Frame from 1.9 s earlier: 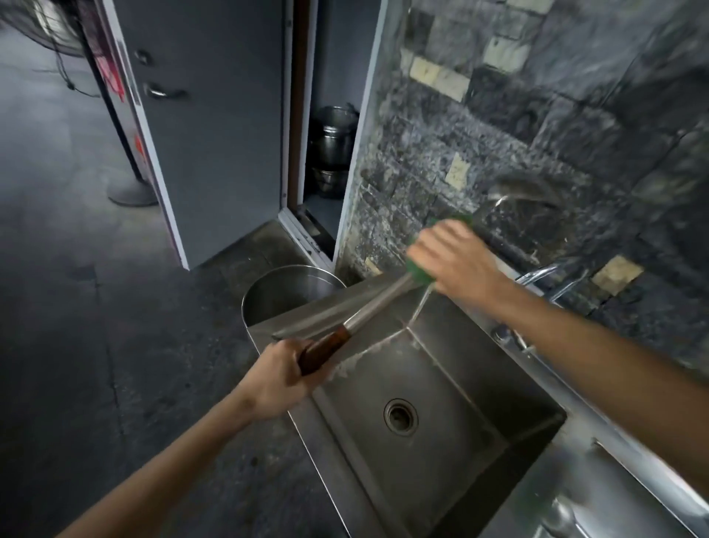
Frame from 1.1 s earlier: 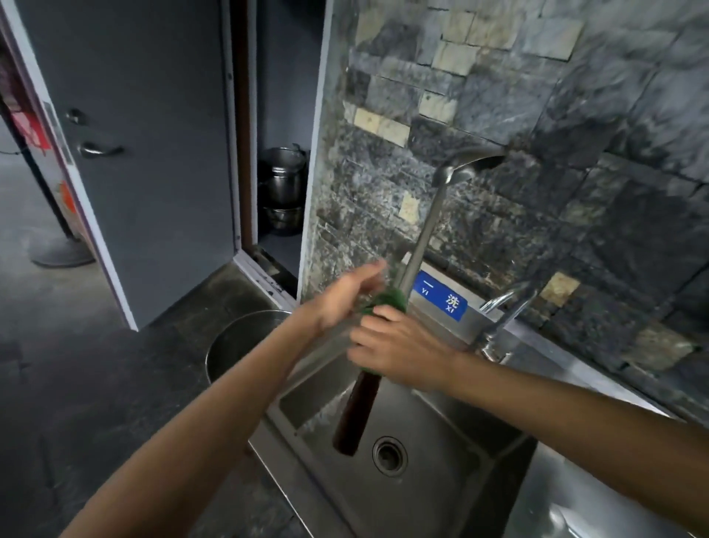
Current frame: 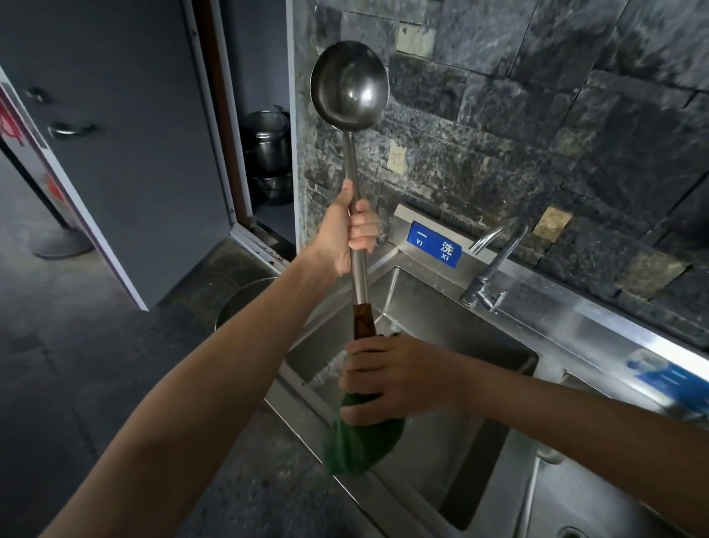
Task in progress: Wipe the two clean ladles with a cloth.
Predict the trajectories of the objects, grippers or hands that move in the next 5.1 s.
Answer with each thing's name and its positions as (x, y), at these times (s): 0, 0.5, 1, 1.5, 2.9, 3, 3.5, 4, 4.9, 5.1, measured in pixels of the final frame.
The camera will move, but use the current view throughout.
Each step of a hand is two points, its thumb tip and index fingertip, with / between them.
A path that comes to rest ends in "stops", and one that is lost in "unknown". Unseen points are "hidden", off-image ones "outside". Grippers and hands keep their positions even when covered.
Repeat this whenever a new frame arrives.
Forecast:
steel ladle with wooden handle: (358, 238) (346, 285) (370, 343) (381, 333) (375, 324) (380, 320) (380, 329) (384, 317) (378, 315) (384, 323)
green cloth: (363, 435) (368, 359) (426, 225) (398, 243) (549, 231) (558, 220) (416, 216) (463, 182) (427, 246) (485, 206)
left hand: (353, 186)/(358, 214) (365, 234)/(353, 290) (394, 320)/(388, 335) (403, 322)/(408, 327) (397, 301)/(393, 306) (397, 279)/(399, 291) (403, 284)/(418, 282) (410, 284)/(406, 309) (406, 287)/(391, 311) (415, 302)/(401, 327)
right hand: (355, 388)/(345, 401) (375, 314)/(370, 326) (452, 230)/(456, 192) (375, 270)/(394, 229) (551, 242)/(566, 211) (561, 227)/(580, 193) (417, 238)/(406, 211) (450, 171)/(463, 166) (407, 256)/(416, 231) (458, 195)/(471, 187)

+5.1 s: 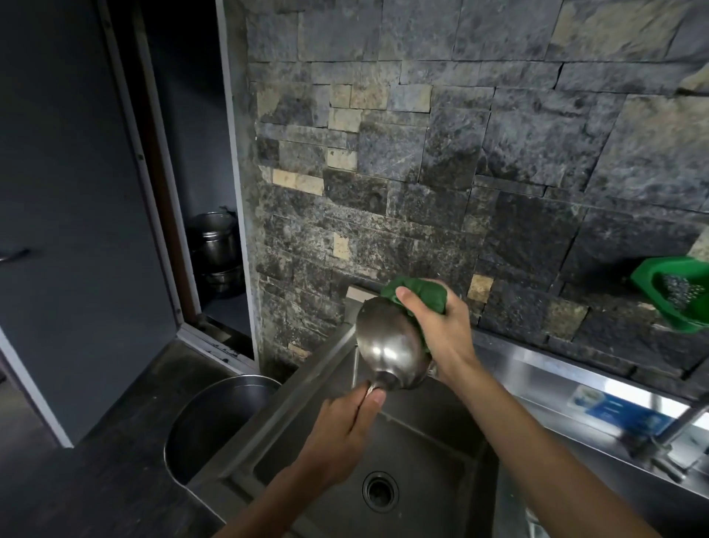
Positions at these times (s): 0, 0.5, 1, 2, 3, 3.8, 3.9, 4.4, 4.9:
steel ladle with wooden handle: (354, 416) (363, 422) (452, 464) (505, 491) outside outside outside outside outside
green cloth: (419, 297) (422, 374) (488, 402) outside outside outside outside outside (572, 488)
left hand: (378, 390)/(370, 416) (388, 391)/(381, 420) (467, 452)/(457, 460) (552, 378)/(523, 421) outside outside outside (601, 514)/(598, 532) (549, 484)/(545, 474)
right hand: (396, 291)/(405, 283) (406, 383)/(416, 364) (468, 406)/(470, 382) outside/(498, 516) outside outside outside outside (595, 482)/(574, 481)

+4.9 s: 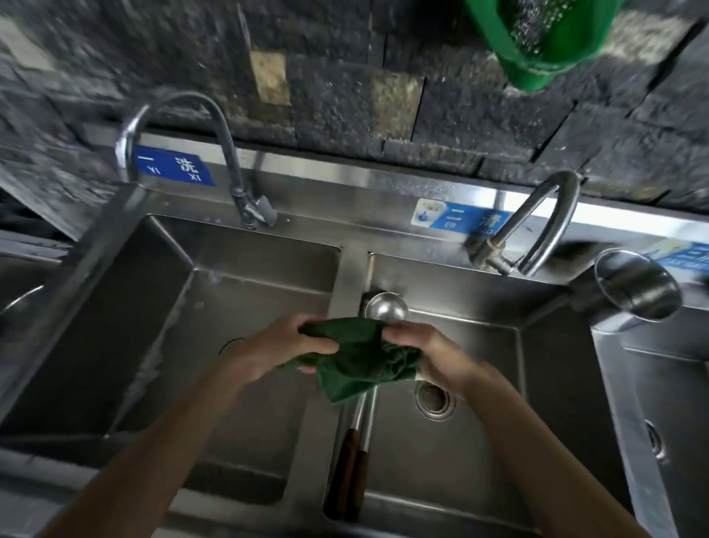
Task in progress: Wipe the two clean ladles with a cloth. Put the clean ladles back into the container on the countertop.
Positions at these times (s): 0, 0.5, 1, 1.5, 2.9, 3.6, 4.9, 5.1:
steel ladle with wooden handle: (360, 405) (360, 405) (360, 405) (360, 405) (360, 405) (360, 405) (389, 420) (413, 441)
steel ladle with wooden handle: (370, 408) (370, 408) (370, 408) (370, 408) (370, 408) (370, 408) (384, 427) (407, 444)
green cloth: (357, 355) (328, 354) stops
left hand: (337, 353)/(337, 339) (310, 329)/(302, 329) (308, 327)/(302, 328) (301, 302)/(305, 247) (312, 436)/(297, 259) (323, 383)/(327, 323) (379, 390)/(380, 370) (405, 396)/(385, 388)
right hand: (383, 340)/(366, 340) (371, 353)/(365, 345) (374, 349)/(374, 347) (380, 313)/(410, 274) (599, 524)/outside (394, 397)/(432, 359) (377, 444)/(374, 453) (402, 470)/(394, 482)

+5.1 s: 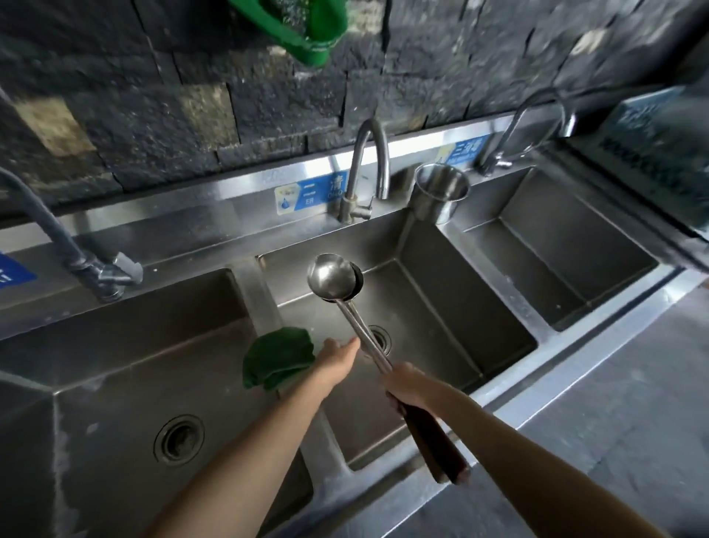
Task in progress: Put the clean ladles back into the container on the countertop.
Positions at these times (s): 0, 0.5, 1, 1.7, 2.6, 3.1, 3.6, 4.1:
steel ladle with wooden handle: (382, 362) (512, 434) outside hidden hidden hidden hidden hidden
steel ladle with wooden handle: (380, 366) (506, 437) outside hidden hidden hidden hidden hidden
left hand: (358, 337)/(340, 347) (497, 386)/(500, 395) outside unknown
right hand: (387, 387)/(388, 397) (519, 481)/(530, 492) outside unknown

